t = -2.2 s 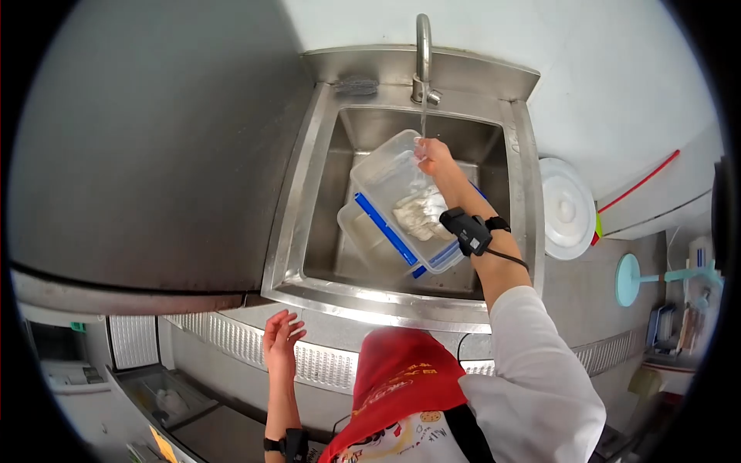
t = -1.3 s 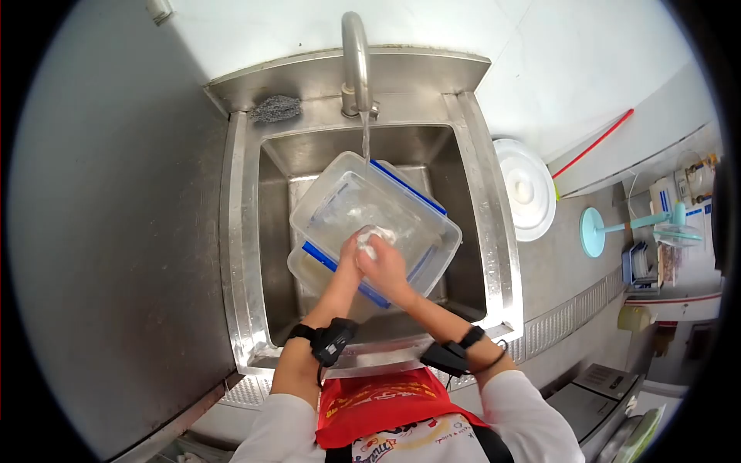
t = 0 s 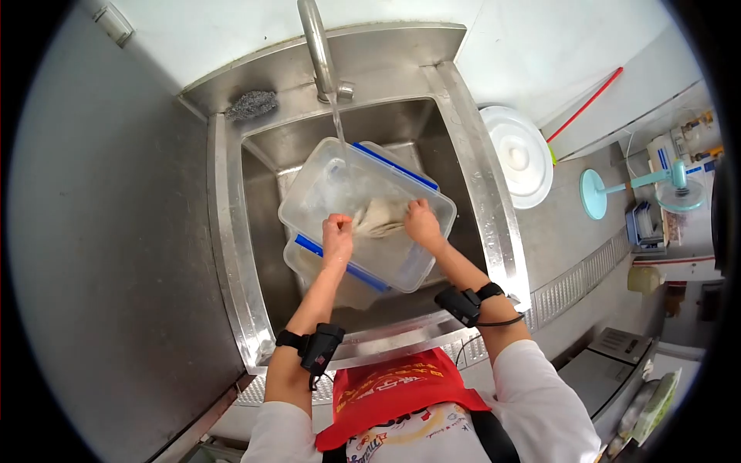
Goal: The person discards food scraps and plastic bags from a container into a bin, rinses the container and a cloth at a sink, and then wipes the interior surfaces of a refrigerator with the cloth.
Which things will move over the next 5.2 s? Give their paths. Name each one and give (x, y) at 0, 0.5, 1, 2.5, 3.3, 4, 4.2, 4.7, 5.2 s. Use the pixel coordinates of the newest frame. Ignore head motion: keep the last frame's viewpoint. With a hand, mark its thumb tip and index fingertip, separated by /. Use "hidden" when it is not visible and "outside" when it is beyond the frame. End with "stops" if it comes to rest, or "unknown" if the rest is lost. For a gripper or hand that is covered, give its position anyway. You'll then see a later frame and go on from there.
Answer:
off-white cleaning cloth: (379, 219) (352, 234) (376, 229) (349, 226) (362, 221) (391, 248) (383, 236) (384, 239) (375, 239)
left hand: (350, 221)/(347, 219) (333, 205)/(358, 216) (361, 215)/(357, 212) (323, 211)/(343, 216) (331, 214)/(322, 212) (378, 221)/(390, 222) (373, 220)/(383, 225) (371, 243)/(388, 224) (396, 254)/(394, 242)
right hand: (404, 214)/(408, 209) (353, 239)/(351, 232) (395, 213)/(400, 206) (350, 234)/(347, 235) (398, 234)/(394, 210) (397, 254)/(387, 245) (379, 214)/(384, 211) (414, 212)/(363, 208) (354, 219)/(349, 218)

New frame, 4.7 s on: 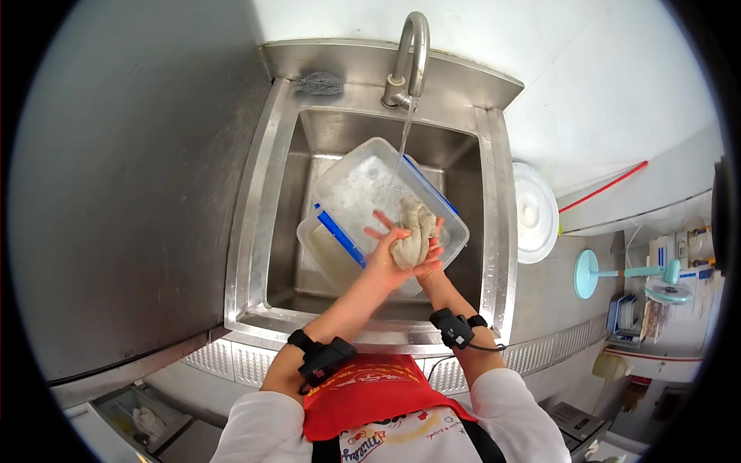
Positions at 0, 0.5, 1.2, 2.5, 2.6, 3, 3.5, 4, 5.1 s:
clear plastic container with blue clips: (388, 212) (388, 212) (388, 212) (387, 217) (388, 218) (390, 219) (392, 223) (414, 230) (222, 426)
off-white cleaning cloth: (413, 234) (406, 230) (394, 236) (329, 230) (329, 229) (329, 228) (329, 227) (327, 261) outside
left hand: (404, 231)/(421, 221) (422, 248)/(420, 239) (393, 257)/(382, 248) (353, 237)/(335, 229) (352, 237)/(333, 229) (354, 234)/(341, 228) (350, 237)/(336, 231) (346, 275)/(324, 265) outside
right hand: (444, 219)/(401, 203) (395, 207)/(390, 206) (388, 210)/(385, 221) (404, 101)/(409, 93) (409, 107)/(410, 91) (431, 196)/(430, 189) (433, 205)/(430, 191) (466, 214)/(453, 193) (216, 434)/(205, 420)

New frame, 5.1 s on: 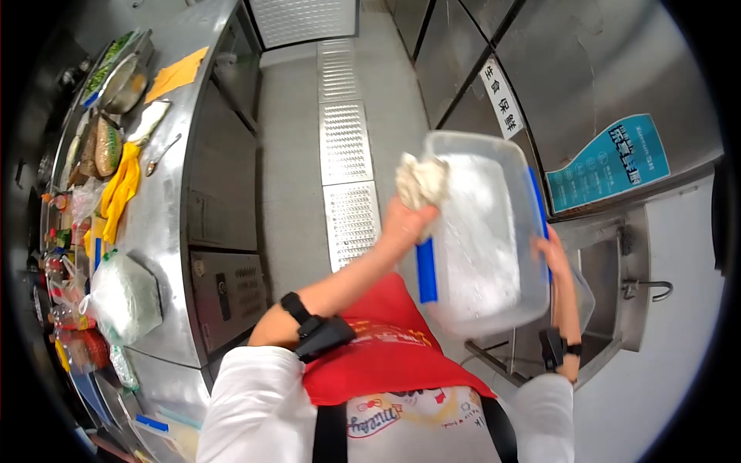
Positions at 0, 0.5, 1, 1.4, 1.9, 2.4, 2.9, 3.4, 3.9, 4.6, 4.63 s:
clear plastic container with blue clips: (484, 231) (369, 63) outside outside (205, 6) (193, 21) (194, 20) (197, 23) (200, 21) (241, 8) (243, 10)
off-white cleaning cloth: (421, 182) (299, 53) (231, 5) (204, 10) (179, 23) (228, 45) (224, 56) (317, 60) (326, 76) (278, 4) (280, 5)
steel refrigerator door with white embossed lining: (220, 185) (220, 185) (220, 185) (220, 185) (227, 178) (234, 170) (241, 163) (274, 187) (315, 272) stops
left hand: (434, 210)/(428, 192) (314, 58)/(310, 58) (242, 3)/(238, 5) (215, 5)/(208, 11) (186, 18)/(182, 25) (235, 40)/(225, 49) (227, 53)/(218, 61) (326, 56)/(316, 63) (327, 65)/(328, 78) outside/(273, 9) outside/(277, 10)
right hand: (536, 242)/(533, 225) (415, 52)/(406, 47) outside outside outside/(216, 2) (206, 2)/(203, 6) (207, 2)/(203, 6) (206, 5)/(209, 5) (213, 3)/(214, 6) outside outside

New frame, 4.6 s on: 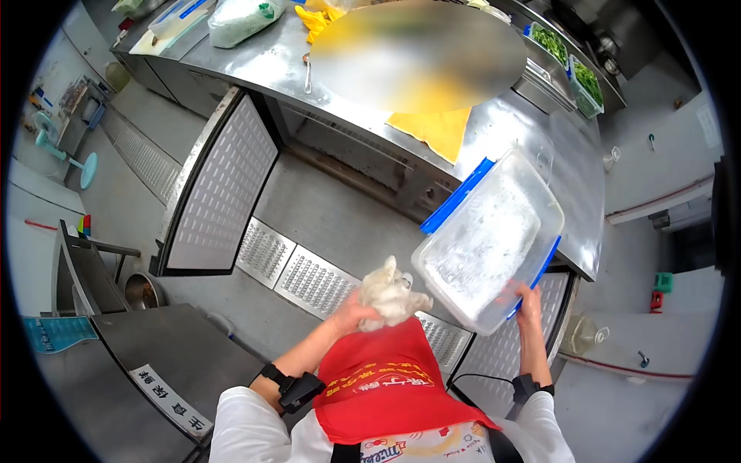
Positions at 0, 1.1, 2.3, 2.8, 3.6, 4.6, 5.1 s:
clear plastic container with blue clips: (490, 240) (305, 222) (302, 198) stops
off-white cleaning cloth: (391, 293) (270, 263) (267, 187) (285, 168) (325, 158) (403, 142) (366, 126)
left hand: (381, 315)/(392, 283) (276, 266)/(270, 260) (271, 192)/(268, 186) (285, 165)/(285, 163) (316, 162)/(319, 161) (327, 176)/(325, 160) (328, 177)/(326, 160)
right hand: (518, 290)/(518, 278) (335, 221)/(332, 213) (314, 205)/(315, 201) (312, 202)/(317, 199) (333, 151)/(331, 147) (398, 143)/(406, 137) (365, 128)/(367, 121)

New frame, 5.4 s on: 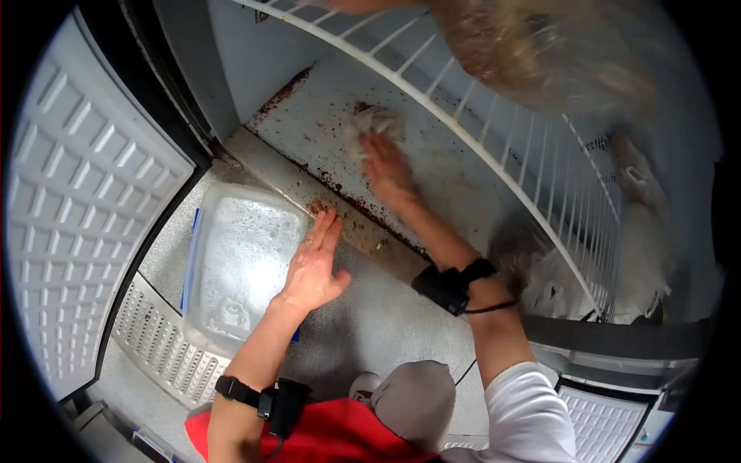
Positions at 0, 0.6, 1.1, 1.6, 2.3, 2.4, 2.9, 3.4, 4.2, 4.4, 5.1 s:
clear plastic container with blue clips: (245, 269) (245, 269) (245, 269) (249, 273) (302, 274) (303, 280) (295, 280) stops
off-white cleaning cloth: (375, 131) (317, 208) (380, 277) (473, 294) (344, 207) (301, 205) (314, 271) (489, 277) (345, 188) (324, 177) (319, 287)
left hand: (339, 270)/(336, 222) (248, 308)/(238, 279) (227, 296)/(219, 273) (196, 290)/(192, 275) (272, 311)/(253, 291) (264, 308)/(240, 285) (260, 315)/(246, 286) (288, 310)/(274, 278) (258, 320)/(242, 289) (249, 328)/(233, 296) (264, 303)/(246, 276)
right hand: (366, 164)/(365, 139) (324, 204)/(322, 194) (437, 257)/(421, 245) (477, 292)/(492, 288) (327, 226)/(334, 203) (294, 234)/(294, 211) (337, 258)/(335, 241) (498, 275)/(501, 267) (347, 174)/(351, 174) (316, 159)/(324, 159) (310, 256)/(320, 242)

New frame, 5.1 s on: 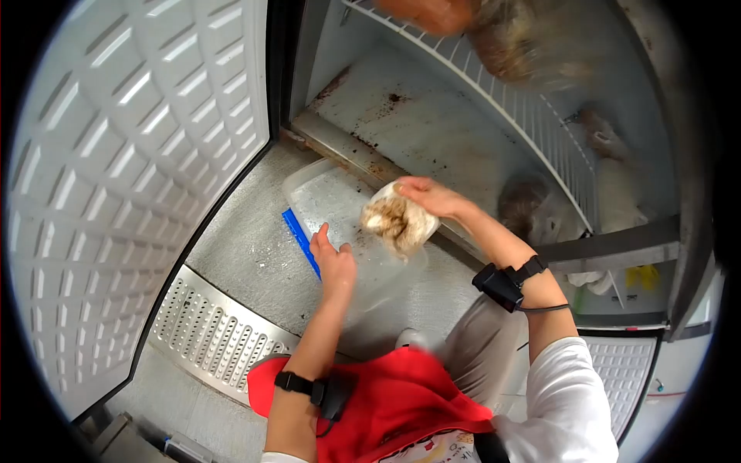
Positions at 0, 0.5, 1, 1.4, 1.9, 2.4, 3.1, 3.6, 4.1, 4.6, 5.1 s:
clear plastic container with blue clips: (353, 237) (348, 229) (350, 233) (353, 230) (354, 230) (357, 231) (350, 232) (345, 233) (346, 232) (344, 234) (329, 227)
off-white cleaning cloth: (398, 218) (488, 177) (486, 166) (474, 125) (389, 84) (375, 150) (462, 128) (464, 97) (366, 57) (333, 92) (375, 66)
left hand: (344, 245)/(324, 226) (319, 247)/(296, 229) (324, 253)/(291, 237) (333, 256)/(302, 238) (327, 254)/(301, 237) (331, 253)/(304, 237) (325, 267)/(299, 250) (319, 263)/(295, 249) (321, 264)/(296, 251) (317, 264)/(298, 249) (298, 256)/(281, 243)
right hand: (395, 190)/(393, 186) (505, 154)/(493, 155) (484, 163)/(502, 160) (474, 123)/(483, 116) (398, 91)/(388, 76) (385, 153)/(373, 137) (479, 124)/(479, 117) (461, 97)/(469, 89) (366, 68)/(368, 53) (344, 109)/(331, 95) (378, 67)/(385, 48)

